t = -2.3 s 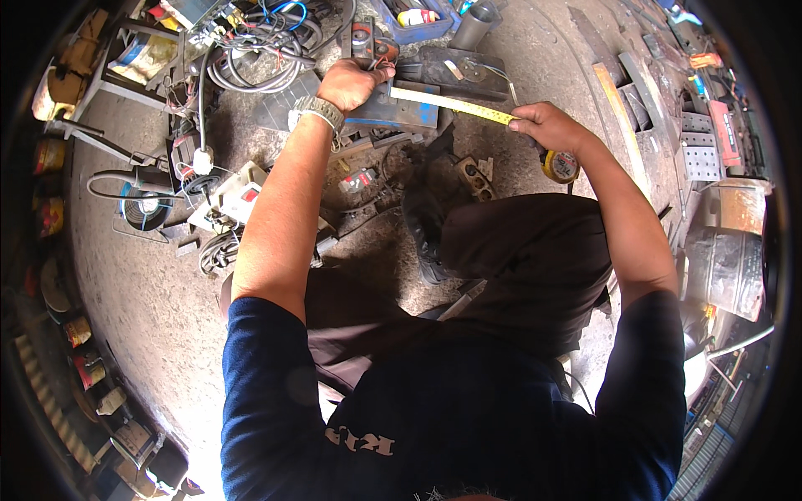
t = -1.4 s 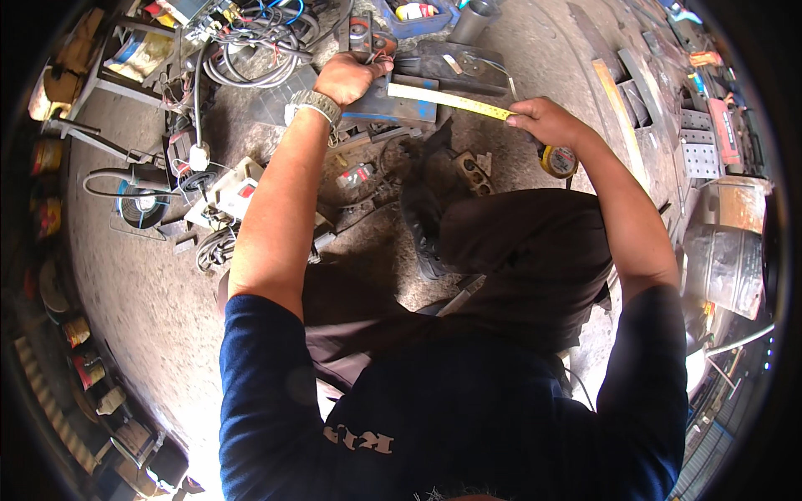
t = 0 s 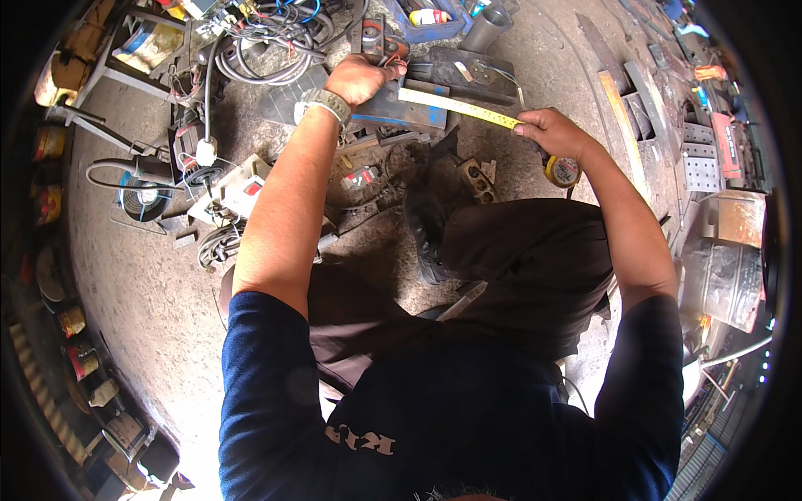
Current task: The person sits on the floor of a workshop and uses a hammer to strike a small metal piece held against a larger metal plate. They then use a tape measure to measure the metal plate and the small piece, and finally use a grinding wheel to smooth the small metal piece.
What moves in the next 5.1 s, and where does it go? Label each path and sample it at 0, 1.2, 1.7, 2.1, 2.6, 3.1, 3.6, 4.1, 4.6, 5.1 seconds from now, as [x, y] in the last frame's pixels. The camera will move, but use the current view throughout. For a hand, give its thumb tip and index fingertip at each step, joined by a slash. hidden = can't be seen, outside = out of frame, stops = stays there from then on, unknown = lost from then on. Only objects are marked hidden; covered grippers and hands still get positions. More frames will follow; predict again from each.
yellow tape measure: [563, 170] [562, 172] [562, 172] [563, 173] [553, 186] [500, 231] [521, 210] [515, 217] [514, 207] [503, 236]
flat gray metal plate with angled corners: [286, 98] [286, 98] [286, 98] [286, 98] [286, 98] [298, 95] [312, 88] [294, 124] [273, 119] [289, 122]
left hand: [407, 71]/[399, 69] [417, 66]/[400, 70] [417, 67]/[400, 71] [420, 66]/[405, 71] [372, 85]/[363, 97] [325, 109]/[283, 110] [330, 120]/[287, 107] [280, 158]/[316, 111] [310, 121]/[304, 117] [311, 146]/[320, 147]
right hand: [516, 130]/[523, 132] [516, 131]/[522, 132] [516, 131]/[520, 133] [517, 132]/[521, 134] [526, 119]/[516, 127] [463, 149]/[450, 157] [493, 141]/[491, 144] [484, 154]/[480, 147] [484, 131]/[474, 130] [463, 162]/[453, 167]

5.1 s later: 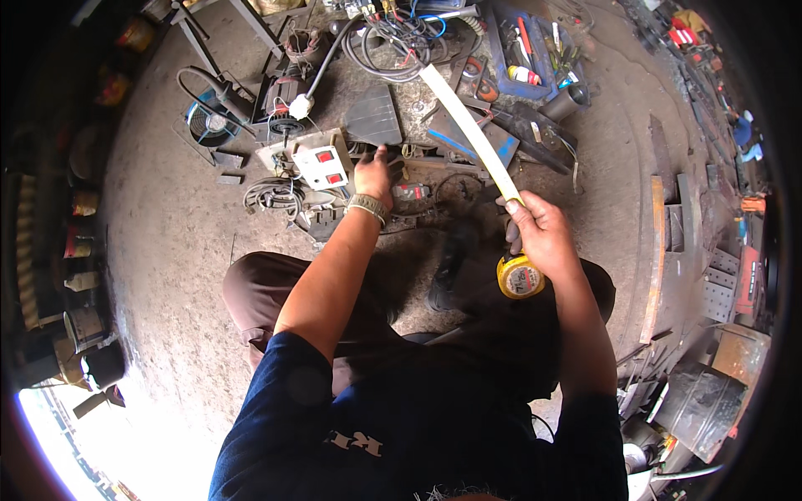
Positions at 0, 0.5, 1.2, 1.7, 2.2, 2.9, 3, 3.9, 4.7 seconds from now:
yellow tape measure: [520, 277] [484, 292] [473, 281] [443, 285] [440, 192] [408, 139] stops
left hand: [381, 145]/[388, 149] [368, 152]/[366, 151] [351, 152]/[368, 155] [419, 183]/[437, 185] [426, 167]/[436, 169] [414, 154]/[420, 157] [410, 154]/[416, 154] [409, 150]/[415, 151] [404, 145]/[410, 146]
right hand: [508, 203]/[498, 204] [471, 228]/[469, 235] [454, 217]/[452, 222] [434, 220]/[430, 224] [449, 218]/[454, 222] [472, 86]/[478, 77] [507, 66]/[513, 62] [562, 113]/[568, 110] [391, 100]/[389, 97]

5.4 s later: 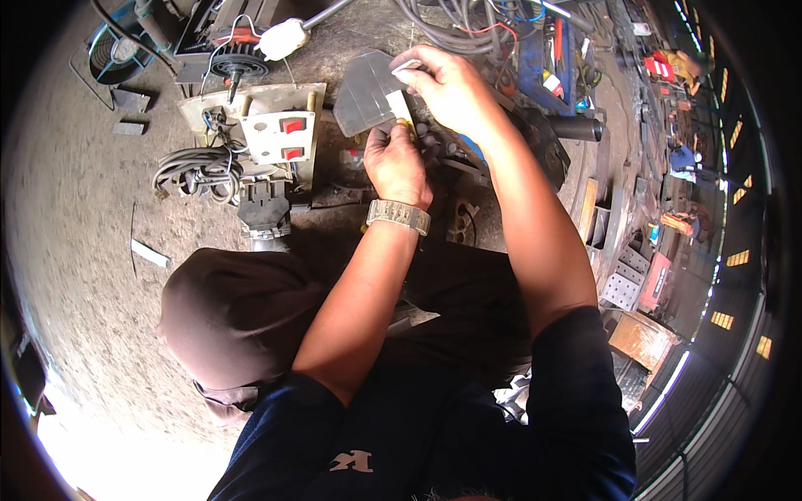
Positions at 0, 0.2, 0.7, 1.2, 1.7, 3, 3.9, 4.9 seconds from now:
yellow tape measure: [402, 113] [402, 113] [399, 112] [397, 112] [400, 114] [401, 114] [397, 110] [417, 155]
small white marking chalk: [403, 68] [399, 73] [395, 74] [393, 74] [391, 86] [383, 92] [435, 81] [450, 150]
left hand: [402, 122]/[404, 116] [402, 120]/[404, 116] [400, 121]/[399, 114] [398, 118]/[399, 113] [399, 119]/[400, 114] [401, 121]/[404, 113] [397, 120]/[401, 116] [415, 137]/[429, 151]
right hand: [401, 76]/[396, 69] [399, 77]/[394, 66] [395, 79]/[387, 71] [394, 78]/[388, 71] [395, 87]/[386, 79] [394, 88]/[381, 82] [447, 80]/[436, 72] [462, 155]/[457, 144]

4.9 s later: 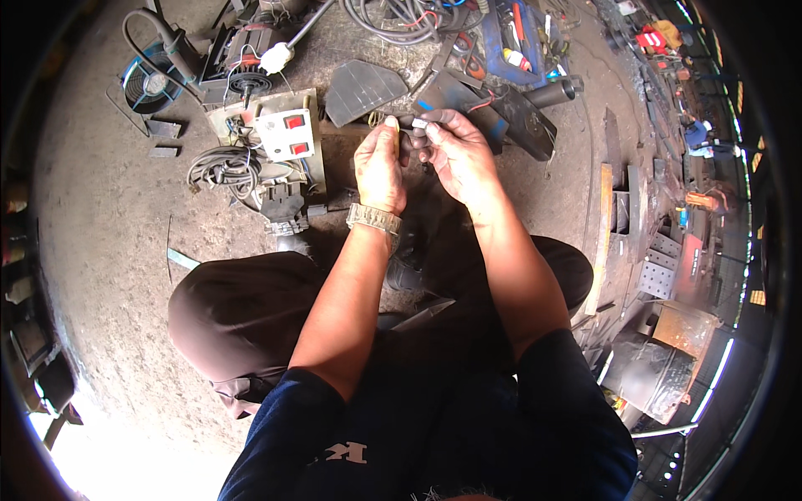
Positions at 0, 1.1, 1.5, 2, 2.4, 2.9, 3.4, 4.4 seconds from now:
yellow tape measure: [395, 133] [420, 234] [415, 235] [421, 234] [421, 232] [419, 230] [414, 229] [412, 226]
small white marking chalk: [421, 124] [428, 191] [480, 149] [475, 151] [474, 154] [479, 151] [474, 147] [478, 145]
left hand: [390, 118]/[403, 128] [414, 172]/[415, 176] [356, 174]/[359, 182] [356, 181]/[358, 193] [368, 182]/[369, 193] [372, 182]/[376, 196] [378, 181]/[380, 196] [381, 185]/[385, 192]
right hand: [432, 126]/[426, 118] [442, 189]/[441, 182] [477, 153]/[479, 146] [469, 145]/[468, 139] [471, 150]/[468, 145] stops

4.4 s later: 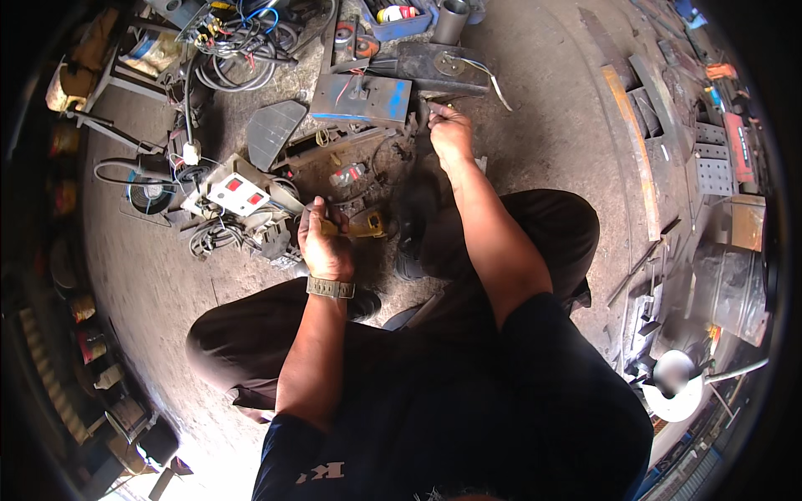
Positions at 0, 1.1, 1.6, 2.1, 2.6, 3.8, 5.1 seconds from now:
small white marking chalk: [432, 110] [442, 113] [439, 115] [438, 119] [444, 123] [403, 167] [385, 174]
left hand: [319, 200]/[326, 205] [321, 195]/[328, 208] [322, 195]/[329, 209] [323, 195]/[332, 209] [322, 195]/[333, 201] [332, 204]/[340, 214] [337, 197]/[347, 209]
right hand: [430, 119]/[426, 110] [443, 116]/[440, 109] [440, 118]/[438, 110] [437, 115]/[435, 115] [454, 113]/[443, 117] [401, 156]/[393, 152] [382, 169]/[381, 171]

